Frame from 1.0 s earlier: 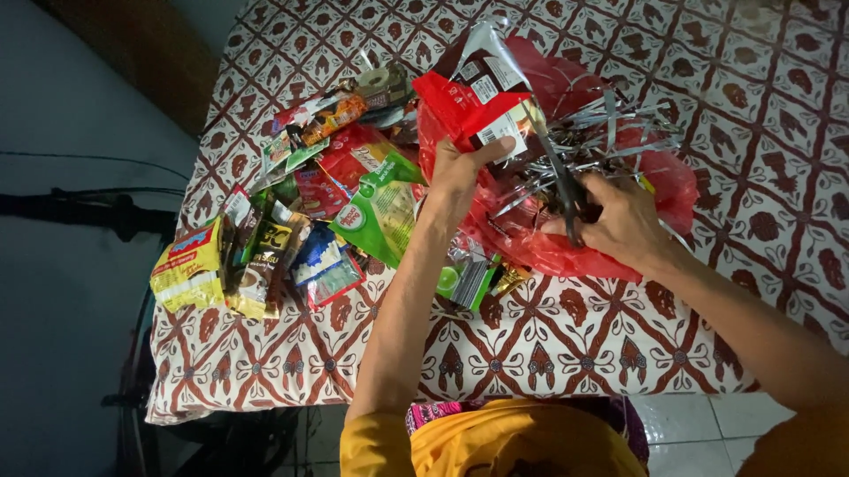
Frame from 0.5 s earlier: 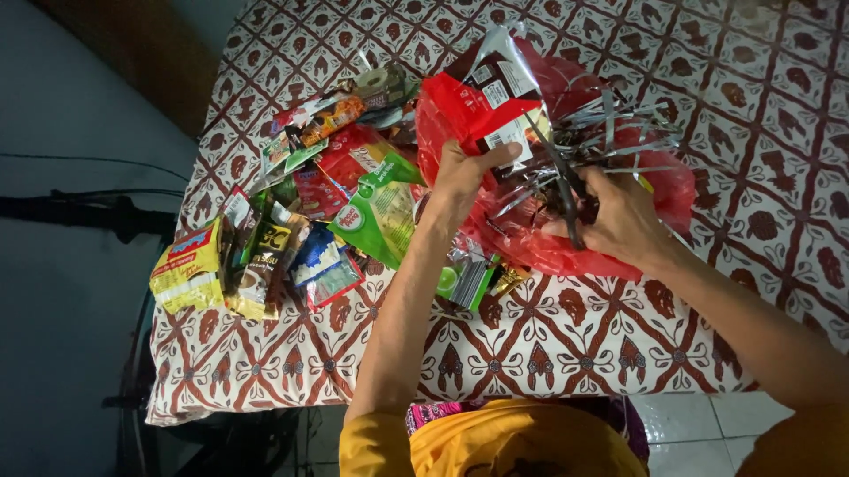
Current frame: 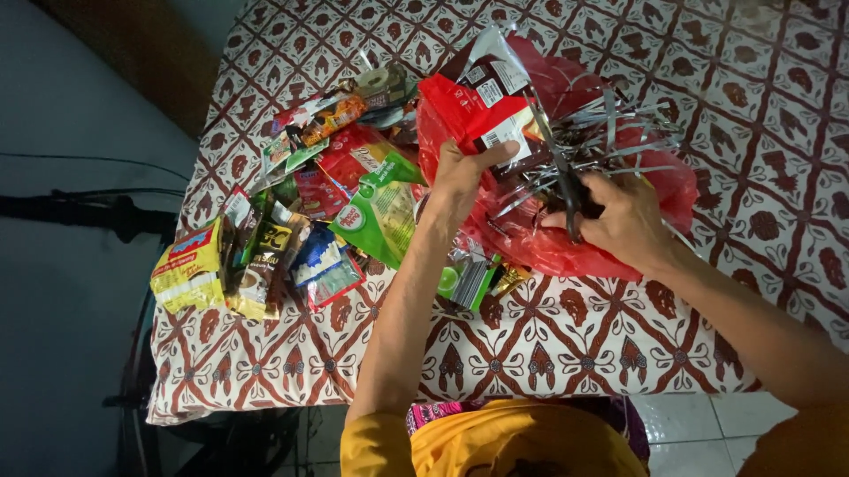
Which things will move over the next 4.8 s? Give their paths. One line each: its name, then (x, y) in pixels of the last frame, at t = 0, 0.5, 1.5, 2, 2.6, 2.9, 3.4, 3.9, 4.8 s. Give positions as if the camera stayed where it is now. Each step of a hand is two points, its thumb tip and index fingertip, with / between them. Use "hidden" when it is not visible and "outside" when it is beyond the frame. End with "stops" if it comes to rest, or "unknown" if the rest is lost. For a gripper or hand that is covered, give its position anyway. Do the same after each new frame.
red and brown foil wrapper: (488, 103) (504, 117) (485, 124) (500, 134) (502, 133) (508, 134) (511, 144) (504, 137) (525, 153)
left hand: (503, 159)/(493, 142) (513, 163)/(499, 136) (500, 124)/(486, 119) (510, 138)/(498, 130) (510, 136)/(500, 131) (519, 140)/(505, 132) (527, 145)/(514, 136) (512, 140)/(498, 129) (536, 154)/(530, 151)
right hand: (552, 218)/(570, 194) (556, 227)/(583, 198) (560, 230)/(569, 191) (560, 223)/(568, 198) (565, 227)/(572, 203) (567, 228)/(576, 206) (552, 229)/(574, 204) (537, 217)/(561, 197) (552, 203)/(567, 179)

